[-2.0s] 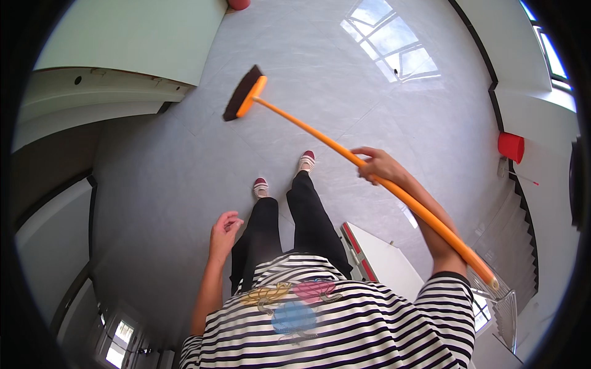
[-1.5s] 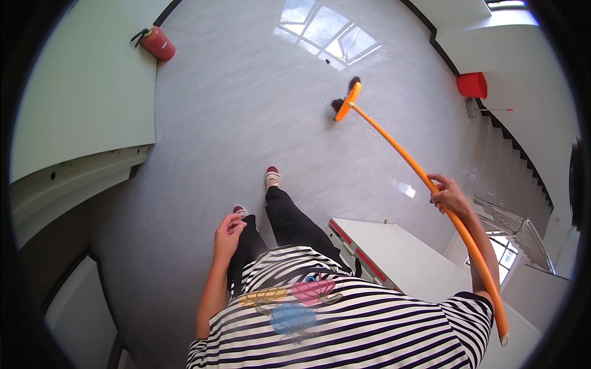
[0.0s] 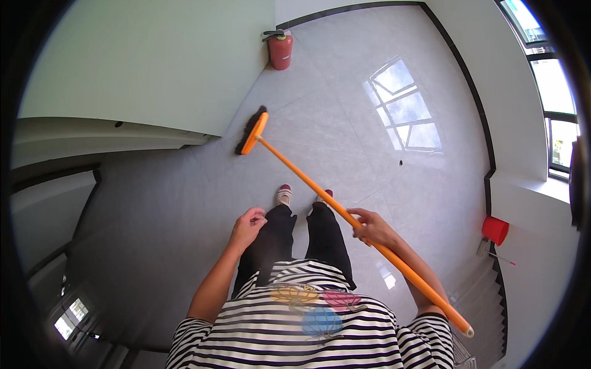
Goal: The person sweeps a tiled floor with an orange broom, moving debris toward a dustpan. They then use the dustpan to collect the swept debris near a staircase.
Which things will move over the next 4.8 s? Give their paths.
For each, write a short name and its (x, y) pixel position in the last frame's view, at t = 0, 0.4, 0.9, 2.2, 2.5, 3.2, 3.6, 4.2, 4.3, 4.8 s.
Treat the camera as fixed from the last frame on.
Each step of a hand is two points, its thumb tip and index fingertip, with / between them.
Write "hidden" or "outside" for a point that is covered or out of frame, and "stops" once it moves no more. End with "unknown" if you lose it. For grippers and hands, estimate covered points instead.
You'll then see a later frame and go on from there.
orange broom with dark bristles: (334, 205) (359, 153) (457, 173) (333, 151) (363, 143) (472, 167) (420, 104) (407, 45) (393, 43) (475, 120)
left hand: (263, 220)/(263, 214) (270, 220)/(268, 213) (333, 188)/(329, 182) (296, 175)/(293, 170) (305, 195)/(301, 190) (354, 164)/(352, 159) (317, 118)/(314, 113) (319, 94)/(315, 91) (317, 89)/(313, 86) (365, 59)/(363, 58)
right hand: (359, 234)/(350, 213) (378, 168)/(368, 156) (481, 210)/(474, 193) (360, 159)/(341, 151) (389, 154)/(372, 145) (490, 197)/(484, 182) (438, 120)/(429, 112) (423, 57)/(414, 53) (406, 51)/(397, 48) (486, 128)/(479, 126)

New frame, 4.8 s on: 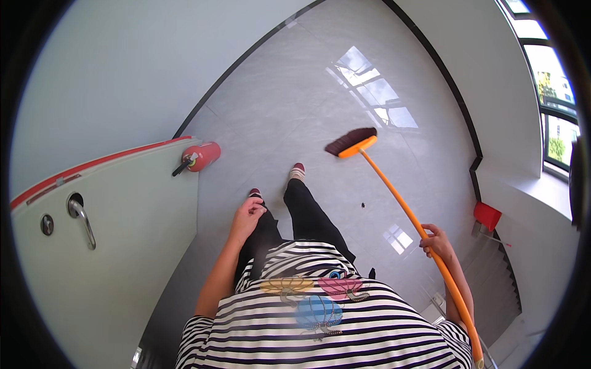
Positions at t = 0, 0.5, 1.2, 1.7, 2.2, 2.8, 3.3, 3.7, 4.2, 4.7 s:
orange broom with dark bristles: (416, 223) (355, 246) (378, 293) (406, 305) (374, 220) (428, 242) (384, 129) (394, 44) (469, 85) (424, 83)
left hand: (261, 210)/(261, 203) (223, 199)/(225, 192) (268, 223)/(270, 217) (299, 235)/(302, 228) (300, 199)/(301, 193) (393, 212)/(409, 204) (374, 125)/(377, 113) (339, 58)/(344, 53) (450, 103)/(452, 102) (383, 84)/(387, 79)
right hand: (423, 244)/(421, 227) (354, 274)/(358, 250) (376, 311)/(379, 296) (398, 318)/(403, 305) (373, 234)/(373, 220) (429, 274)/(429, 260) (468, 168)/(471, 144) (473, 39)/(471, 39) (564, 139)/(563, 133) (496, 141)/(496, 138)

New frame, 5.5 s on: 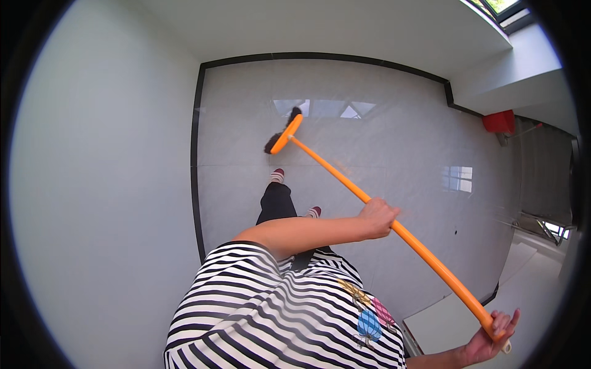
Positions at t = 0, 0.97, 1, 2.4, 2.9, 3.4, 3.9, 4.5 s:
orange broom with dark bristles: (380, 214) (420, 119) (423, 121) (262, 19) (295, 29) (390, 62) (378, 100) (470, 187)
left hand: (388, 220)/(386, 218) (425, 151)/(428, 151) (428, 153)/(431, 152) (266, 46)/(265, 44) (299, 58)/(303, 55) (385, 88)/(389, 85) (345, 113)/(346, 114) (451, 191)/(455, 191)

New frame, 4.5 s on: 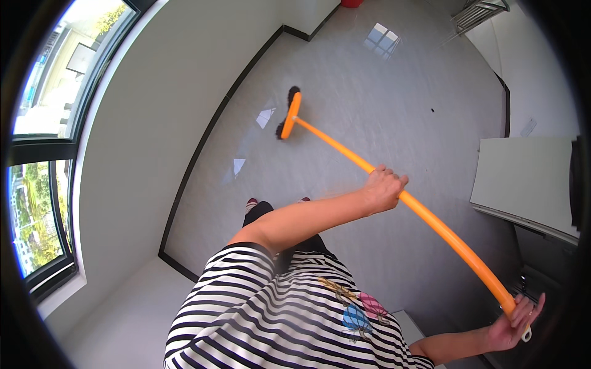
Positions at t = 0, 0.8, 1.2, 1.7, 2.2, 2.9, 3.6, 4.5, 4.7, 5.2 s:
orange broom with dark bristles: (402, 195) (359, 83) (423, 74) (357, 55) (447, 53) (407, 29) (440, 17) (465, 35) (446, 14) (472, 18)
left hand: (389, 190)/(393, 186) (348, 108)/(352, 105) (417, 85)/(419, 82) (340, 85)/(341, 82) (440, 65)/(442, 63) (396, 46)/(399, 47) (436, 40)/(439, 39) (458, 46)/(459, 43) (427, 26)/(428, 25) (462, 40)/(465, 40)
right hand: (524, 316)/(539, 288) (492, 70)/(489, 61) unknown

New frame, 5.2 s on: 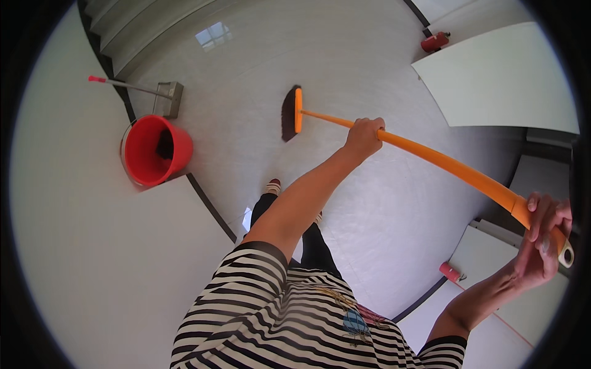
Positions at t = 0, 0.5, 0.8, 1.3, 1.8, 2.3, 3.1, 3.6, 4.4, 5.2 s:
orange broom with dark bristles: (390, 138) (422, 244) (413, 305) (338, 279) (409, 204) (413, 218) (449, 213) (457, 224) (460, 196) (460, 207)
left hand: (374, 136)/(378, 130) (435, 262)/(441, 263) (420, 315)/(423, 310) (368, 291)/(374, 289) (525, 202)/(500, 198) (498, 128)/(474, 130) (516, 205)/(511, 200) (533, 236)/(527, 230) (509, 226)/(504, 214) (480, 211)/(483, 205)
right hand: (540, 241)/(553, 211) (462, 330)/(472, 300) (388, 286)/(381, 271) (330, 284)/(327, 280) (377, 177)/(372, 176) (387, 212)/(383, 207) (425, 195)/(422, 195) (441, 207)/(436, 204) (434, 175)/(430, 174) (447, 202)/(445, 203)

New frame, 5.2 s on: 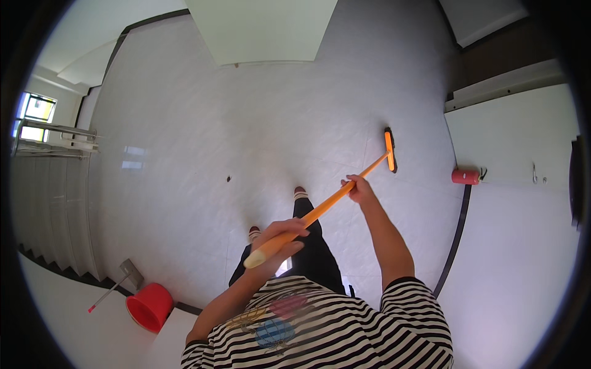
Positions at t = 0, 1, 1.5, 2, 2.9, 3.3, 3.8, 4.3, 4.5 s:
orange broom with dark bristles: (331, 201) (216, 226) (331, 114) (219, 137) (177, 145) (210, 228) (182, 272) (149, 311) (169, 296)
left hand: (295, 247)/(295, 234) (133, 361)/(138, 359) (309, 121)/(308, 108) unknown
right hand: (344, 175)/(345, 177) (247, 198)/(243, 205) (340, 112)/(343, 114) (218, 117)/(214, 127) (187, 156)/(190, 157) (241, 199)/(241, 203) (218, 232)/(220, 234) (176, 272)/(177, 280) (206, 242)/(209, 242)

